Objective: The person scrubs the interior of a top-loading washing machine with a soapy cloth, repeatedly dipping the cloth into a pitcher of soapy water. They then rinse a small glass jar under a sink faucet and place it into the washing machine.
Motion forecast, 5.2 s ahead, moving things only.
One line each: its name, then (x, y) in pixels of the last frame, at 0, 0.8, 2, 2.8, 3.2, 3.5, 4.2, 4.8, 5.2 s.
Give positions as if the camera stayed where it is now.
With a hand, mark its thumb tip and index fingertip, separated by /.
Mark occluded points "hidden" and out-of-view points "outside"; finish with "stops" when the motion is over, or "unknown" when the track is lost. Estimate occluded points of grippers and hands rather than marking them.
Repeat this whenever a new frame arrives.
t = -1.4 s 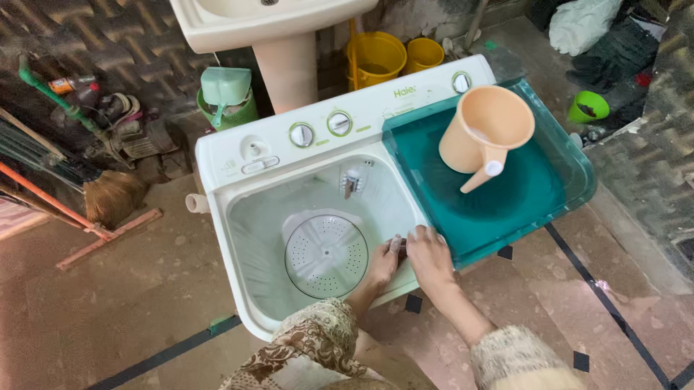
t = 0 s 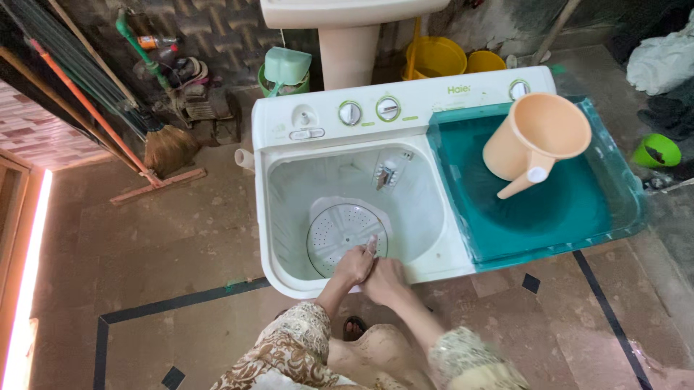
small soapy yellow scrubbing cloth: hidden hidden (390, 261) (281, 269) (283, 189) (274, 154) (318, 149) (335, 148) (320, 148)
left hand: (374, 237)/(369, 257) (307, 231)/(308, 237) (312, 257)/(312, 257) (263, 223)/(270, 203) (284, 212)/(279, 189) (279, 194)/(262, 163) (288, 178)/(277, 154) (291, 179)/(284, 157) (313, 190)/(304, 154)
right hand: (365, 276)/(374, 282) (297, 273)/(312, 262) (382, 276)/(386, 275) (286, 276)/(282, 271) (293, 192)/(292, 202) (276, 165)/(278, 163) (317, 160)/(315, 152) (334, 163)/(337, 155) (321, 171)/(316, 150)

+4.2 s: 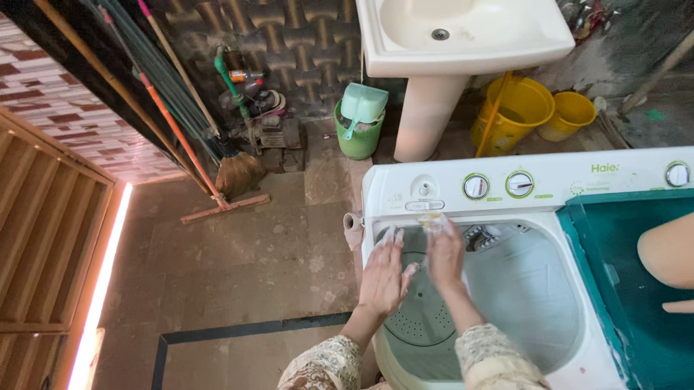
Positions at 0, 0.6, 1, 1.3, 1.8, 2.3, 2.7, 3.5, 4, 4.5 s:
small soapy yellow scrubbing cloth: (432, 222) (451, 221) (436, 222) (497, 216) (508, 213) (542, 218) (478, 220) (444, 222) (437, 224) (378, 225)
left hand: (412, 266)/(397, 233) (407, 260)/(399, 233) (425, 271)/(419, 228) (454, 269)/(441, 222) (471, 258)/(465, 218) (473, 263)/(469, 219) (462, 261)/(458, 221) (404, 260)/(407, 221) (404, 291)/(405, 276) (383, 277)/(385, 256)
right hand: (431, 235)/(427, 224) (449, 240)/(452, 229) (436, 249)/(431, 225) (484, 248)/(495, 220) (491, 238)/(503, 218) (535, 232)/(547, 219) (477, 233)/(483, 225) (445, 228)/(449, 227) (437, 228)/(449, 226) (374, 230)/(383, 227)

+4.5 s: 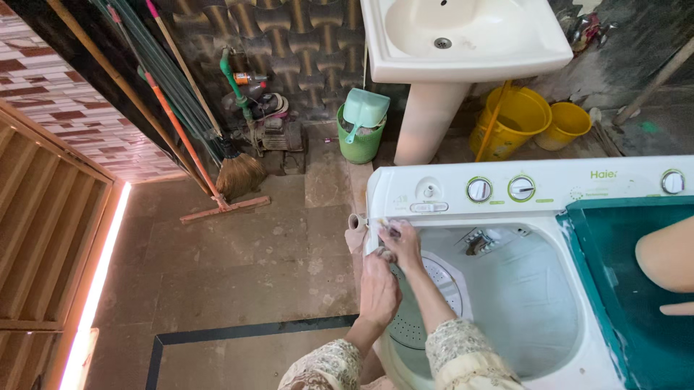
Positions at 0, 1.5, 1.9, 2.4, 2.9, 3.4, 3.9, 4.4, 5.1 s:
small soapy yellow scrubbing cloth: (383, 226) (386, 235) (406, 269) (436, 320) (472, 381) (519, 380) outside (591, 360) (605, 330)
left hand: (389, 277)/(392, 257) (384, 255)/(374, 230) (402, 286)/(402, 268) (432, 373)/(403, 386) outside (493, 381)/outside outside/(547, 372) outside/(552, 372) outside/(577, 371)
right hand: (380, 231)/(388, 229) (387, 243)/(386, 231) (392, 322)/(388, 312) (433, 378)/(439, 374) (484, 387)/(466, 365) outside/(522, 377) outside (595, 382)/(586, 367) (594, 361)/(599, 331)

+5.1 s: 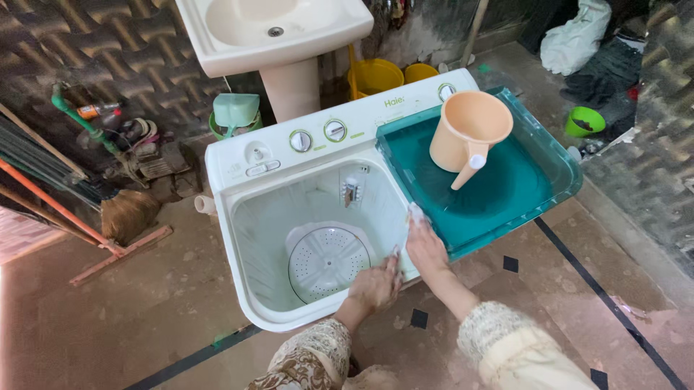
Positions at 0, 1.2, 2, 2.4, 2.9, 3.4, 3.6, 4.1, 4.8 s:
small soapy yellow scrubbing cloth: (414, 213) hidden hidden hidden (273, 303) (270, 274) (271, 265) (275, 236) (279, 196)
left hand: (399, 273)/(392, 248) (342, 250)/(360, 257) (314, 252)/(335, 276) (304, 262)/(311, 279) (272, 254)/(271, 253) (253, 245)/(255, 245) (248, 227)/(252, 227) (237, 196)/(246, 182) (239, 198)/(245, 188)
right hand: (413, 239)/(411, 216) (398, 248)/(393, 245) (313, 321)/(310, 323) (337, 294)/(338, 291) (282, 309)/(274, 300) (262, 283)/(270, 278) (269, 269)/(272, 270) (274, 221)/(269, 220) (285, 198)/(283, 195)

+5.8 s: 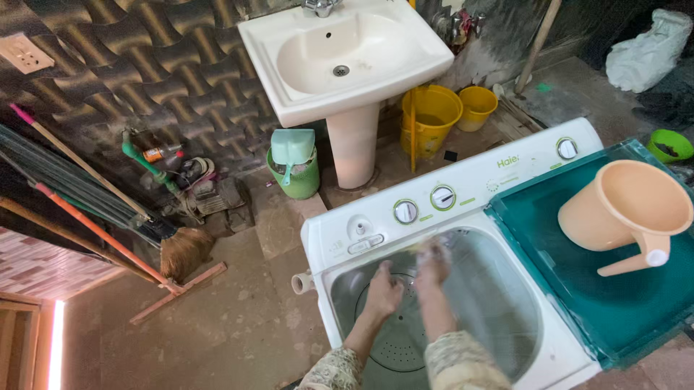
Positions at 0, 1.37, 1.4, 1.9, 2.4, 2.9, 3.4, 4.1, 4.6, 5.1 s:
small soapy yellow scrubbing cloth: (425, 248) (449, 238) (444, 239) (449, 238) (429, 247) (465, 239) (410, 252) (387, 263) (365, 273) (369, 270)
left hand: (398, 280)/(388, 262) (391, 254)/(397, 254) (386, 253)/(393, 252) (374, 256)/(382, 254) (382, 252)/(391, 247) (398, 249)/(396, 247) (391, 251)/(391, 250) (363, 264)/(362, 265) (351, 269)/(356, 268) (349, 277)/(361, 273)
right hand: (424, 244)/(430, 242) (459, 227)/(460, 226) (456, 226)/(457, 227) (456, 223)/(456, 224) (441, 234)/(434, 235) (479, 231)/(476, 228) (418, 242)/(418, 234) (400, 248)/(391, 248) (375, 255)/(371, 255) (369, 262)/(368, 262)

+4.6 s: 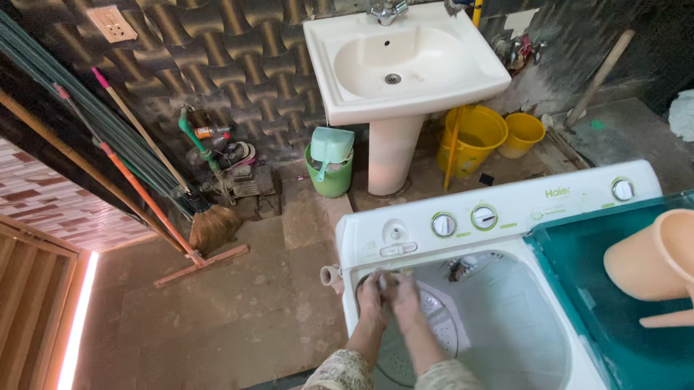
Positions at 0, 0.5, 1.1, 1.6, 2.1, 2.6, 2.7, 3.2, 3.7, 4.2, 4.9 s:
small soapy yellow scrubbing cloth: (388, 278) (393, 276) (398, 274) (445, 268) (498, 264) (517, 282) (516, 279) (509, 275) (494, 290) (690, 282) outside
left hand: (376, 272)/(380, 272) (373, 279)/(385, 278) (373, 274)/(384, 272) (385, 268)/(389, 270) (410, 267)/(413, 262) (449, 273)/(451, 269) (468, 277)/(470, 279) (483, 318)/(484, 311) (483, 314)/(479, 291) (656, 294)/(666, 264) outside
right hand: (401, 263)/(396, 262) (393, 268)/(392, 268) (400, 266)/(395, 265) (457, 252)/(457, 251) (518, 251)/(512, 235) (522, 282)/(522, 272) (523, 288)/(526, 278) (510, 277)/(513, 267) (494, 294)/(492, 293) (682, 286)/(693, 271) outside

